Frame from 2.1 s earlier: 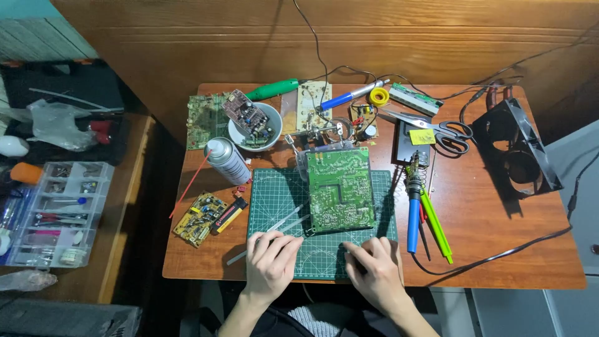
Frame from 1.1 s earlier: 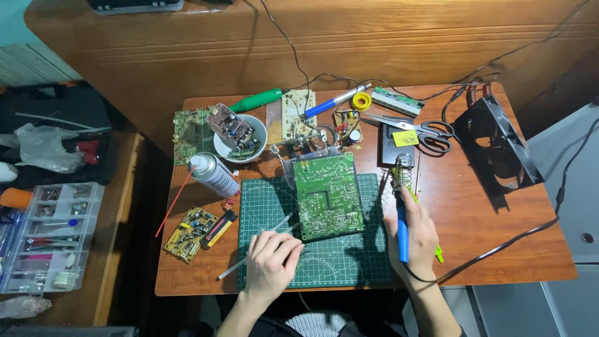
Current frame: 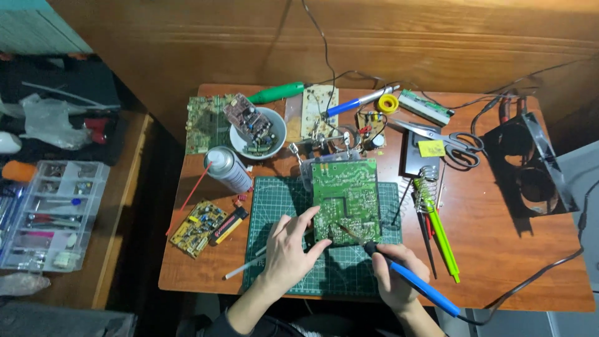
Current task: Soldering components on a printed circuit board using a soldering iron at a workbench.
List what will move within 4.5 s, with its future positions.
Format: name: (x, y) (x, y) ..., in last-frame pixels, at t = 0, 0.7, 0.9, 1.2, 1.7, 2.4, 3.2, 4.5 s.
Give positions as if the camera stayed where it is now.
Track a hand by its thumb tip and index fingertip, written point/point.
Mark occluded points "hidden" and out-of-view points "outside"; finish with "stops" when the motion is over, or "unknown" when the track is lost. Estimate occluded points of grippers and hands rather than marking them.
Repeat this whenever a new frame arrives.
blue-handled corded soldering iron: (397, 268) (392, 279) stops
right hand: (379, 254)/(380, 247) (374, 262)/(380, 263) (372, 261)/(379, 263) (371, 259)/(379, 261) (373, 259)/(379, 262) (374, 259)/(380, 262) stops

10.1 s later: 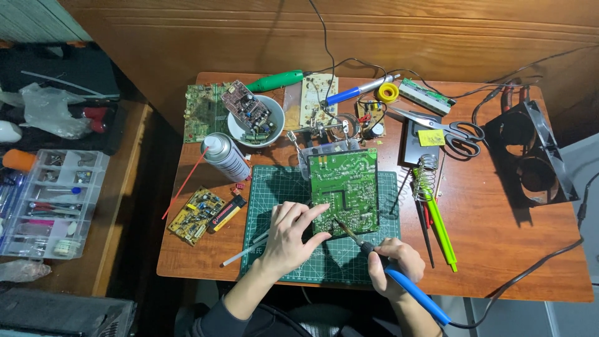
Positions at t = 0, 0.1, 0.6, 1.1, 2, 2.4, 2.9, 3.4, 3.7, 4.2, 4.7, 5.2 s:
blue-handled corded soldering iron: (391, 271) (393, 273) (392, 272) (391, 271) (391, 269) (392, 269) (390, 270) (396, 272) (401, 272) (397, 262) (383, 252) (381, 254)
left hand: (330, 235)/(324, 205) (330, 235)/(324, 205) (331, 235)/(324, 204) (330, 235)/(323, 203) (329, 233)/(323, 202) (329, 231)/(320, 201) (325, 224)/(313, 199) (317, 217)/(310, 199) (311, 225)/(309, 221) (321, 225)/(316, 200) (328, 232)/(314, 199) (329, 234)/(316, 204)
right hand: (373, 252)/(377, 256) (377, 253)/(379, 256) (374, 252)/(378, 256) (372, 253)/(376, 256) (373, 250)/(376, 254) (375, 249)/(377, 252) (371, 251)/(375, 254) (377, 252)/(380, 260) (383, 252)/(385, 261) (380, 246)/(383, 252) (372, 237)/(375, 246) (369, 239)/(371, 249)

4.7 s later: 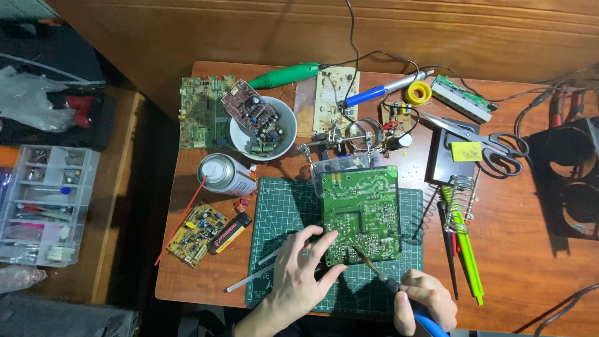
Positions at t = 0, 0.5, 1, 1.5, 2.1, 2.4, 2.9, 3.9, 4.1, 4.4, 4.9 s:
blue-handled corded soldering iron: (412, 308) (410, 311) (414, 314) (414, 316) (416, 317) (417, 317) stops

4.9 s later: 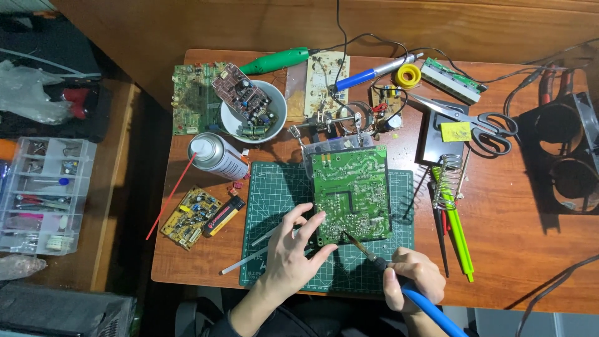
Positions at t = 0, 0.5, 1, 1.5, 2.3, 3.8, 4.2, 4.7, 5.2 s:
right hand: (388, 268)/(392, 275) (385, 269)/(389, 277) (383, 268)/(387, 276) (384, 268)/(387, 274) (383, 267)/(387, 273) (381, 270)/(385, 278) (376, 268)/(381, 275) (378, 268)/(381, 274) (384, 272)/(386, 280)

